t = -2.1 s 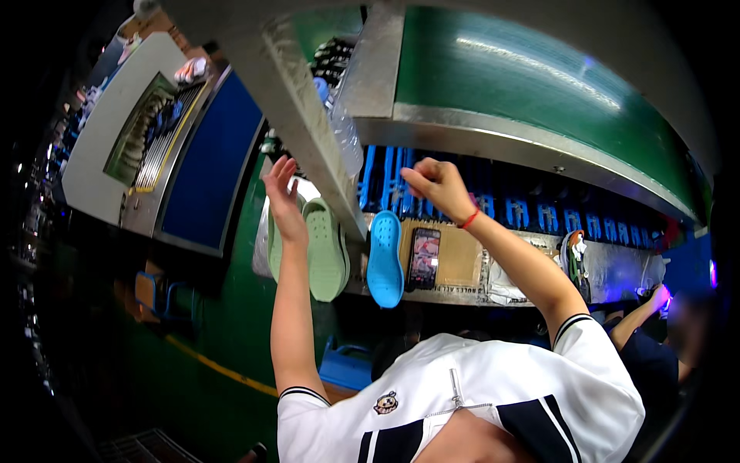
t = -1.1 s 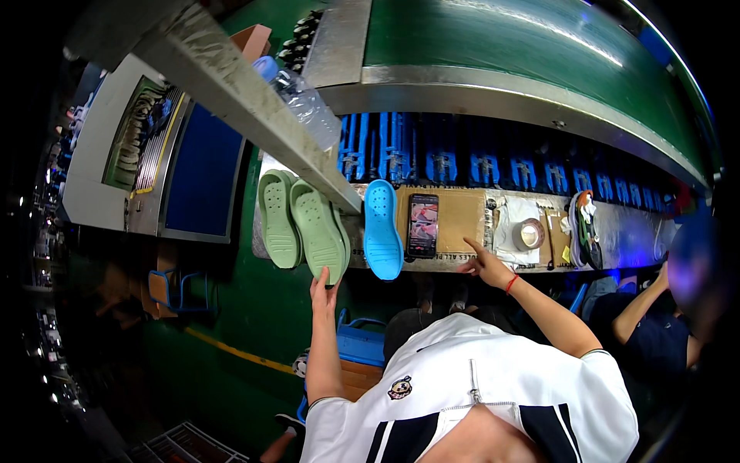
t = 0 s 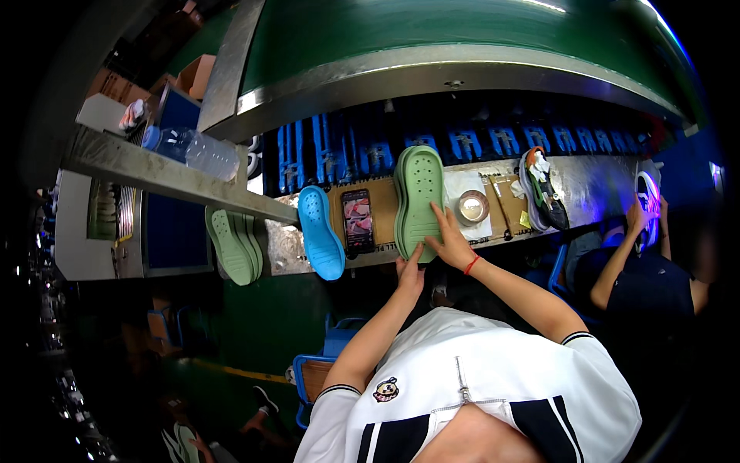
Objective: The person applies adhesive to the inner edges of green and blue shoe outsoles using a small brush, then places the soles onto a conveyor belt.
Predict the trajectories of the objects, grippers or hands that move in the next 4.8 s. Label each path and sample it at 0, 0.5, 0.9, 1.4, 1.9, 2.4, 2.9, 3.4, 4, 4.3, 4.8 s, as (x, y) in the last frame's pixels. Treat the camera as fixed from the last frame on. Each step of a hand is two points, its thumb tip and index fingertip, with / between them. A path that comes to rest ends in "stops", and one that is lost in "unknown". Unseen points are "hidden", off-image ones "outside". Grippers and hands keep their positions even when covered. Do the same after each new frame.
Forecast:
blue shoe sole: (320, 233) (320, 233) (321, 234) (325, 238) (394, 207) (406, 219) (433, 221) (432, 207) (432, 218) (434, 221) (436, 213)
small wooden-handled brush: (501, 207) (501, 207) (501, 207) (501, 207) (501, 207) (501, 207) (501, 207) (501, 207) (501, 207) (512, 200) (512, 182)
stack of green soles: (420, 204) (404, 209) (437, 188) stops
stack of green soles: (235, 244) (235, 244) (241, 237) (273, 285) (313, 233) (306, 226) stops
left hand: (420, 246)/(414, 241) (248, 291)/(259, 299) (243, 264)/(249, 268) (282, 319)/(281, 313) (316, 269)/(316, 263) (346, 264)/(334, 248) (368, 223)/(355, 210) (430, 257)/(417, 234) (430, 269)/(412, 241) (431, 270)/(414, 244) (430, 267)/(415, 235)
right hand: (428, 239)/(435, 202) (411, 251)/(414, 248) (340, 275)/(343, 275) (363, 275)/(363, 276) (428, 269)/(425, 269) (431, 282)/(429, 280) (447, 289)/(443, 283) (473, 262)/(468, 277) (506, 227)/(510, 223) (521, 217)/(526, 205) (512, 178)/(506, 181)

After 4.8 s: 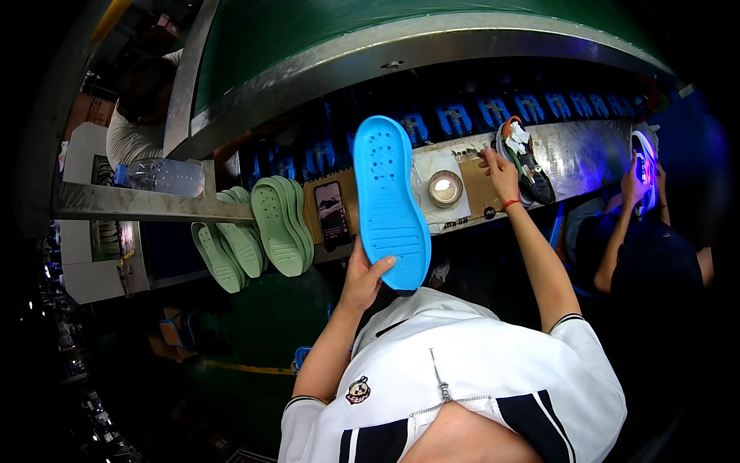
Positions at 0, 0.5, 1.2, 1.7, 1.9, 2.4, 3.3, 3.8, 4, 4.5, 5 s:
blue shoe sole: (390, 204) (357, 208) (347, 203) (342, 198) (346, 196) (350, 193) (357, 183) (356, 176) (359, 173) (364, 156) (357, 145)
small wooden-handled brush: (486, 156) (467, 190) (466, 193) (465, 193) (464, 200) (463, 201) (465, 207) (466, 208) (465, 206) (471, 197) (474, 238)
left hand: (392, 258)/(378, 225) (378, 263)/(364, 234) (377, 260)/(361, 231) (377, 253)/(364, 228) (379, 252)/(365, 226) (381, 247)/(366, 221) (388, 238)/(372, 209) (388, 233)/(370, 204) (390, 231)/(373, 203) (397, 218)/(376, 189) (396, 208)/(370, 180)
right hand: (485, 152)/(481, 155) (467, 194)/(465, 189) (462, 194)/(461, 189) (464, 196)/(462, 190) (460, 205)/(457, 196) (459, 204)/(457, 199) (458, 211)/(459, 205) (458, 213)/(458, 205) (457, 210)/(459, 204) (467, 199)/(468, 192) (472, 241)/(471, 233)

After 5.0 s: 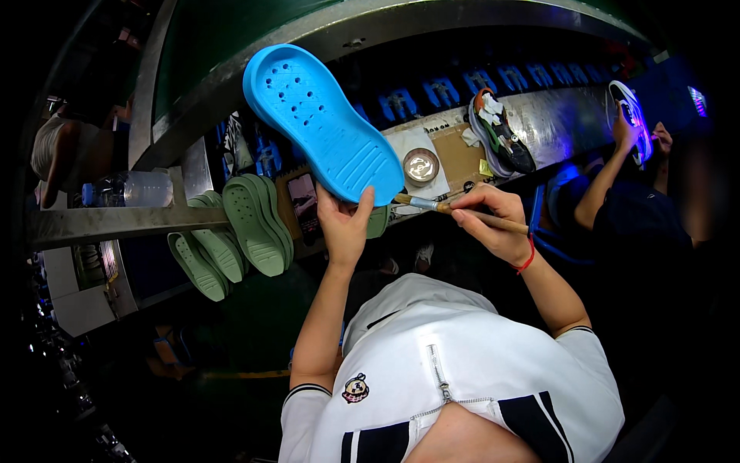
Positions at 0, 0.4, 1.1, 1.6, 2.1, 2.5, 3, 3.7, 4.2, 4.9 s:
blue shoe sole: (324, 127) (323, 122) (327, 118) (331, 114) (336, 110) (343, 107) outside hidden hidden hidden
small wooden-handled brush: (460, 213) (459, 210) (467, 200) (464, 201) (468, 190) (480, 193) (530, 170) (457, 215) (483, 209) (470, 217)
green shoe sole: hidden hidden hidden hidden hidden hidden (350, 178) (355, 181) (329, 170) (323, 108)
left hand: (372, 190)/(341, 163) (374, 187)/(341, 159) (376, 185)/(346, 158) (377, 182)/(349, 155) (381, 180)/(352, 151) (388, 177)/(358, 148) outside (347, 220)/(338, 219) (364, 236)/(344, 200) (381, 196)/(350, 166)
right hand: (458, 217)/(457, 209) (455, 211)/(456, 205) (466, 200)/(467, 197) (460, 203)/(462, 200) (468, 197)/(470, 193) (477, 195)/(477, 191) (540, 170)/(536, 166) (459, 213)/(456, 213) (486, 206)/(480, 204) (465, 216)/(466, 214)

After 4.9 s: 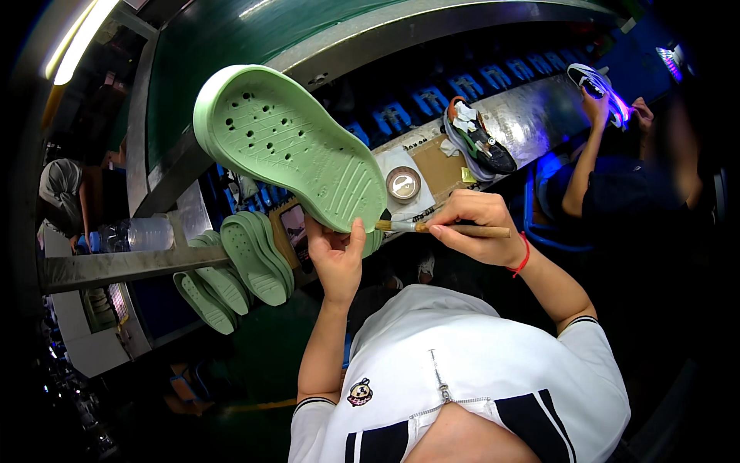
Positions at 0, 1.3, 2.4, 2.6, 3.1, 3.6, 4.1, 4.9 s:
small wooden-handled brush: (443, 228) (456, 214) (443, 205) (430, 194) (426, 185) (438, 179) (428, 219) (429, 210)
green shoe sole: (295, 148) (315, 143) hidden hidden hidden hidden hidden hidden
green shoe sole: hidden hidden (247, 258) (253, 255) (258, 264) (270, 210) (286, 158) (291, 149)
left hand: (360, 221)/(328, 197) (370, 222)/(347, 201) (306, 239)/(254, 240) (294, 278)/(245, 287) (261, 300)/(262, 294) (320, 257)/(301, 235) (346, 222)/(323, 203) (348, 218)/(325, 199)
right hand: (438, 228)/(438, 226) (454, 218)/(454, 216) (448, 206)/(446, 203) (433, 199)/(433, 195) (419, 189)/(420, 185) (435, 179)/(435, 180) (425, 221)/(423, 218) (426, 215)/(425, 213)

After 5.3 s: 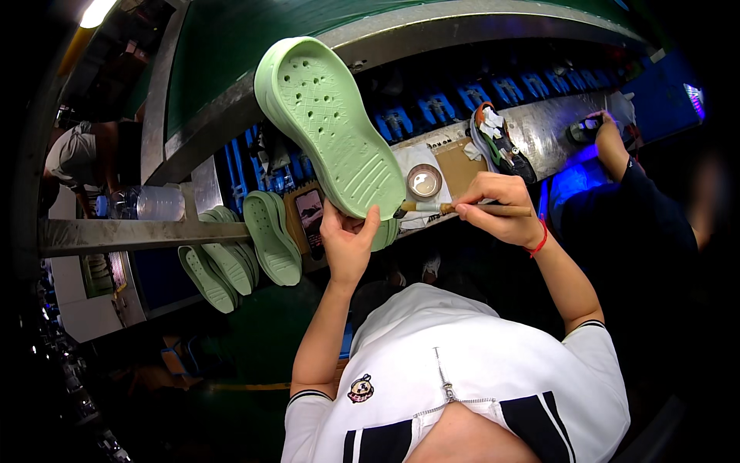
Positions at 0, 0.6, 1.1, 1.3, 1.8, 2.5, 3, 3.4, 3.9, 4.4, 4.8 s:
small wooden-handled brush: (465, 208) (525, 177) (468, 199) (451, 192) (447, 189) (454, 187) (451, 218) (456, 208) (456, 215) (465, 209) (493, 185)
green shoe sole: (331, 130) (361, 44) hidden hidden hidden hidden hidden hidden hidden hidden hidden
green shoe sole: (361, 195) (361, 195) (361, 195) (361, 195) (354, 194) (335, 159) (329, 138) (332, 134) (337, 129) (346, 127) outside
left hand: (376, 208)/(355, 185) (377, 117)/(348, 90) (361, 177)/(330, 153) (362, 243)/(345, 234) (351, 245)/(345, 229) (372, 217)/(355, 195) (378, 205)/(358, 182) (380, 205)/(360, 182) (383, 202)/(363, 177) (388, 202)/(370, 178) outside
right hand: (462, 209)/(461, 206) (530, 176)/(524, 175) (471, 199)/(468, 198) (451, 194)/(451, 191) (443, 190)/(443, 186) (452, 185)/(452, 182) (449, 219)/(447, 214) (453, 212)/(452, 209) (455, 213)/(454, 211) (467, 206)/(467, 204) (501, 183)/(495, 181)

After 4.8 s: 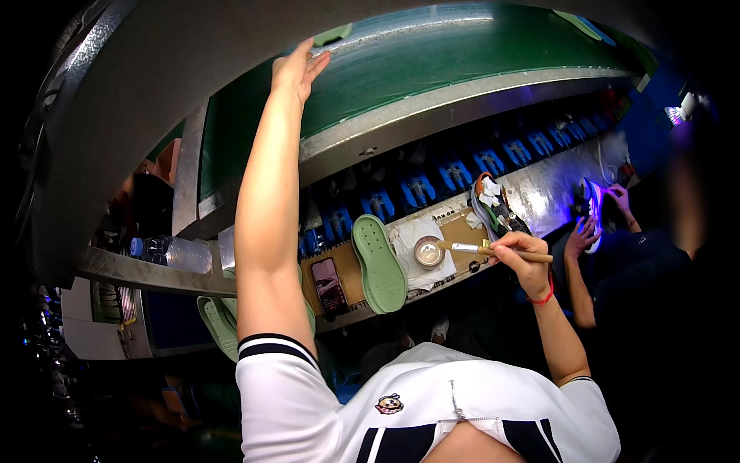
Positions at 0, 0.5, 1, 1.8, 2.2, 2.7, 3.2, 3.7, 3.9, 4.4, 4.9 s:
small wooden-handled brush: (495, 251) (463, 261) (453, 254) (468, 274) (461, 281) (466, 275) (471, 276) (509, 253) (507, 250) (462, 256) (455, 256)
green shoe sole: (294, 290) (292, 288) (291, 293) (347, 227) (356, 217) (360, 214) (363, 213) (388, 166) (327, 41) hidden hidden
left hand: (325, 45)/(310, 52) (325, 313)/(279, 312) (302, 325)/(279, 319) (384, 276)/(372, 259) (392, 271)/(380, 256) (393, 271)/(381, 255) (395, 270)/(385, 254) (403, 219)/(382, 190) (331, 56)/(309, 66) (381, 295)/(363, 287) (372, 293)/(367, 292)
right hand: (501, 249)/(496, 248) (464, 261)/(464, 261) (449, 257)/(452, 255) (468, 270)/(466, 270) (460, 281)/(459, 279) (466, 275)/(466, 273) (469, 275)/(470, 273) (510, 255)/(510, 254) (514, 251)/(510, 252) (459, 257)/(459, 254) (451, 257)/(452, 254)

